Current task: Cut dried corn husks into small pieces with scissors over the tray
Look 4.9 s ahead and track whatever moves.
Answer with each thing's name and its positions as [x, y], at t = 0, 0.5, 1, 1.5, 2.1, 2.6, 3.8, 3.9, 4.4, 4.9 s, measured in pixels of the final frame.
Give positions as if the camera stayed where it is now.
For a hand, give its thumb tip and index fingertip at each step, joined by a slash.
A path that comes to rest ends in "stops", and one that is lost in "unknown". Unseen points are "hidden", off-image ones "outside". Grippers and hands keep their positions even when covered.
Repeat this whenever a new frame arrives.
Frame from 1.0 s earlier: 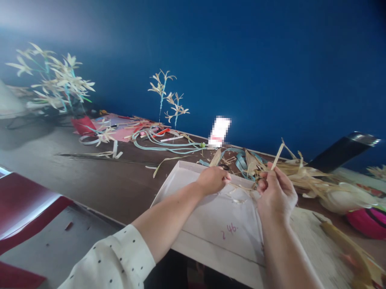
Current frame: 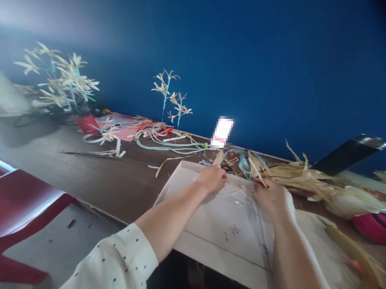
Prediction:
flat pale corn husk strip: [261, 179] [245, 179] [248, 177] [262, 180] [257, 179] [255, 179] [256, 176] [255, 177] hidden hidden
left hand: [223, 178]/[224, 181] [224, 178]/[223, 181] [224, 177]/[224, 180] [242, 177]/[240, 178] [238, 180]/[236, 177] [238, 178]/[235, 179] [224, 185]/[225, 186] stops
right hand: [256, 183]/[254, 180] [242, 186]/[244, 187] [245, 184]/[245, 187] [248, 175]/[249, 179] [245, 174]/[246, 173] [242, 174]/[243, 177] [260, 183]/[254, 171] [258, 183]/[252, 171] [261, 181]/[259, 171] [242, 171]/[239, 164]

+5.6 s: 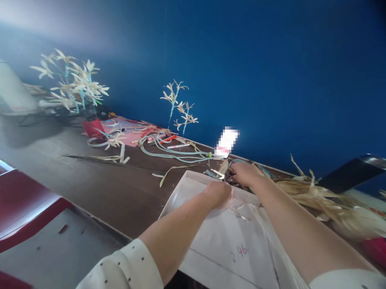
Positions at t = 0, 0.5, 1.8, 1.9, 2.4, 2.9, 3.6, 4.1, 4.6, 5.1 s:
black-handled scissors: [232, 172] [255, 157] [256, 172] [264, 172] [278, 175] [285, 179] [295, 184] [295, 185] [235, 178] [246, 173]
small bunch of thin husk slivers: hidden [238, 187] [239, 174] [237, 175] [238, 175] [219, 164] hidden hidden hidden hidden
left hand: [230, 198]/[230, 199] [238, 188]/[235, 190] [238, 173]/[233, 174] [236, 173]/[233, 173] [237, 176]/[234, 175] [217, 166]/[218, 168] [214, 164]/[214, 166] [232, 183]/[224, 188] [229, 187]/[227, 187] [227, 173]/[226, 173]
right hand: [236, 176]/[233, 174] [260, 163]/[259, 156] [260, 179]/[257, 176] [263, 178]/[260, 175] [280, 179]/[273, 173] [290, 182]/[282, 179] [301, 185]/[293, 179] [304, 187]/[295, 181] [235, 184]/[236, 173] [244, 180]/[246, 172]

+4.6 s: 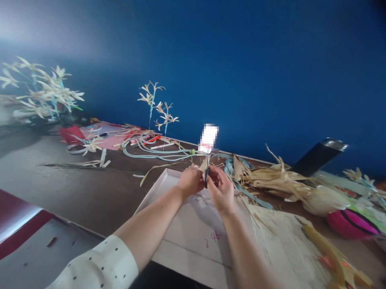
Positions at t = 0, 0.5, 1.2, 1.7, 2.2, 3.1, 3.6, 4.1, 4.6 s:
black-handled scissors: [207, 170] [219, 165] [226, 164] [224, 164] [234, 160] [221, 168] [212, 174] [206, 176] [207, 176]
flat pale corn husk strip: hidden hidden hidden hidden [242, 158] [204, 161] [202, 161] stops
left hand: [206, 180]/[205, 180] [203, 167]/[203, 167] [272, 199]/[273, 207] unknown
right hand: [207, 176]/[209, 166] [216, 172]/[219, 164] [220, 169]/[221, 164] [220, 170]/[224, 165] [230, 168]/[227, 166] [219, 171]/[217, 167] [208, 177]/[208, 174] [205, 179]/[204, 177] [205, 179]/[204, 176]

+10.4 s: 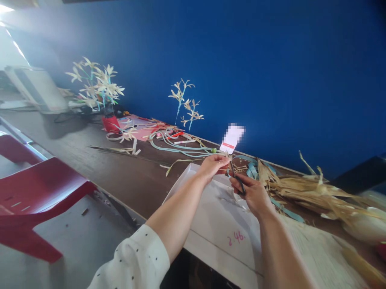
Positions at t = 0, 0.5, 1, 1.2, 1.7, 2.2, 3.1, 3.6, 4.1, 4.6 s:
black-handled scissors: [235, 174] [235, 174] [236, 173] [236, 174] [237, 173] [237, 173] [238, 173] [239, 173] [238, 174] [251, 169]
right hand: [231, 178]/[229, 173] [231, 178]/[229, 173] [232, 177]/[230, 173] [232, 177]/[230, 174] [233, 178]/[231, 174] [234, 177]/[232, 172] [234, 178]/[233, 172] [234, 177]/[234, 172] [235, 177]/[233, 172] [244, 172]/[245, 166]

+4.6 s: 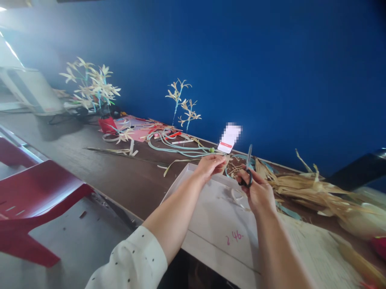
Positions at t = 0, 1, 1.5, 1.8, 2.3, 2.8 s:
black-handled scissors: [248, 168] [252, 168] [251, 170] [252, 170] [232, 175] [232, 174]
flat pale corn husk strip: [227, 160] [235, 168] [238, 169] [236, 167] [226, 160] [225, 158]
left hand: [227, 157]/[224, 161] [237, 168]/[232, 170] [237, 166]/[235, 170] [240, 170]/[237, 171] [226, 158]/[225, 160] [225, 158]/[225, 159]
right hand: [240, 171]/[242, 165] [240, 173]/[244, 166] [240, 172]/[244, 167] [243, 172]/[245, 168] [229, 177]/[226, 175] [228, 178]/[226, 174]

